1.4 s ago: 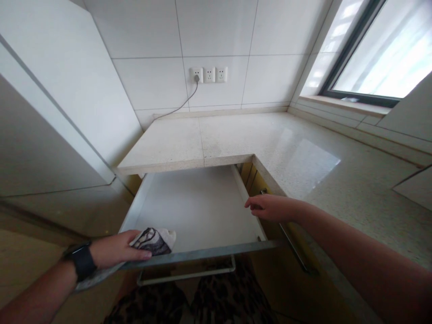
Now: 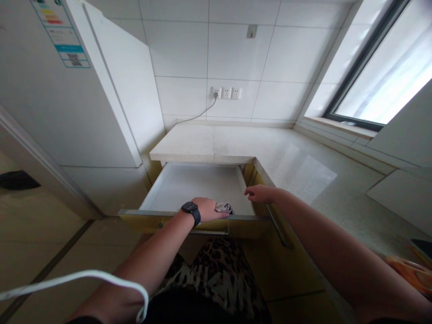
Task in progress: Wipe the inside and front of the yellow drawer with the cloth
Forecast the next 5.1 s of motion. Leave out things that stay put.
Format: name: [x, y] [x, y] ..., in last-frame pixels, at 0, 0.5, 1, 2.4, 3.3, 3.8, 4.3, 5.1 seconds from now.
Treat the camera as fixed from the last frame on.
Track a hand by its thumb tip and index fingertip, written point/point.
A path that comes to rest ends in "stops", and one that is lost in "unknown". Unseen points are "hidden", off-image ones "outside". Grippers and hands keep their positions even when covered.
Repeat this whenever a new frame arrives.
white cloth with dark pattern: [223, 209] [203, 205] [174, 201] [193, 202] stops
left hand: [230, 216]/[214, 214] [205, 210]/[196, 211] [178, 206]/[167, 208] [197, 206]/[189, 209] [194, 205]/[184, 209] stops

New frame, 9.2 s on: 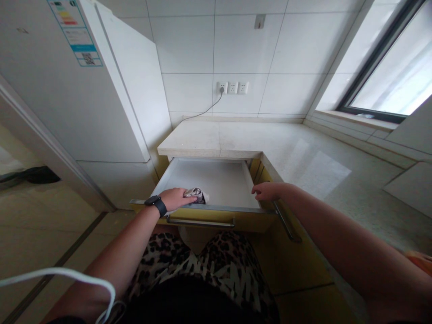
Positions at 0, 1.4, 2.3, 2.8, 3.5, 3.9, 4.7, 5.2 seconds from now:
white cloth with dark pattern: [194, 195] [184, 195] [200, 196] stops
left hand: [197, 199]/[189, 201] [189, 198]/[178, 200] [204, 200]/[194, 201] stops

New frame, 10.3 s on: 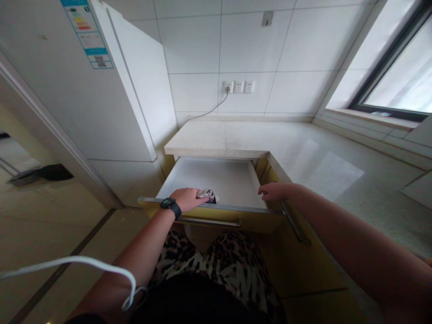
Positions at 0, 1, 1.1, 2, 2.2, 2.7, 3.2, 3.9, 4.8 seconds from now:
white cloth with dark pattern: [207, 195] [207, 196] [210, 197] [230, 203] stops
left hand: [210, 199]/[199, 199] [215, 199]/[201, 201] [217, 200]/[202, 202] [243, 209]/[225, 205] stops

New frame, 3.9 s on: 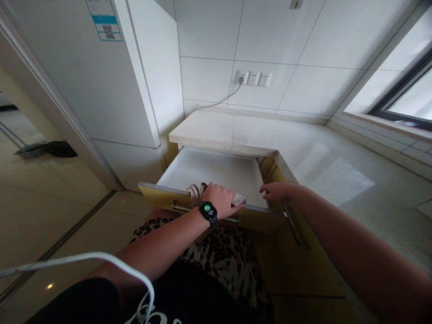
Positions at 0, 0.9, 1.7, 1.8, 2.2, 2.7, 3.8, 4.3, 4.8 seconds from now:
white cloth with dark pattern: [235, 198] [235, 198] [178, 183] [171, 180] [202, 189] [242, 199] [136, 184] [209, 199] [229, 218]
left hand: [248, 207]/[228, 200] [249, 207]/[229, 200] [181, 187]/[173, 185] [173, 183]/[168, 181] [206, 193]/[196, 191] [247, 206]/[233, 199] [138, 190]/[130, 183] [211, 208]/[216, 199] [230, 215]/[239, 211]
right hand: [265, 197]/[261, 193] [265, 197]/[260, 192] [266, 199]/[261, 194] [266, 199]/[261, 194] [266, 198]/[260, 193] [266, 198]/[261, 193] [261, 197]/[258, 192] [240, 191]/[236, 183] [249, 232]/[224, 188]

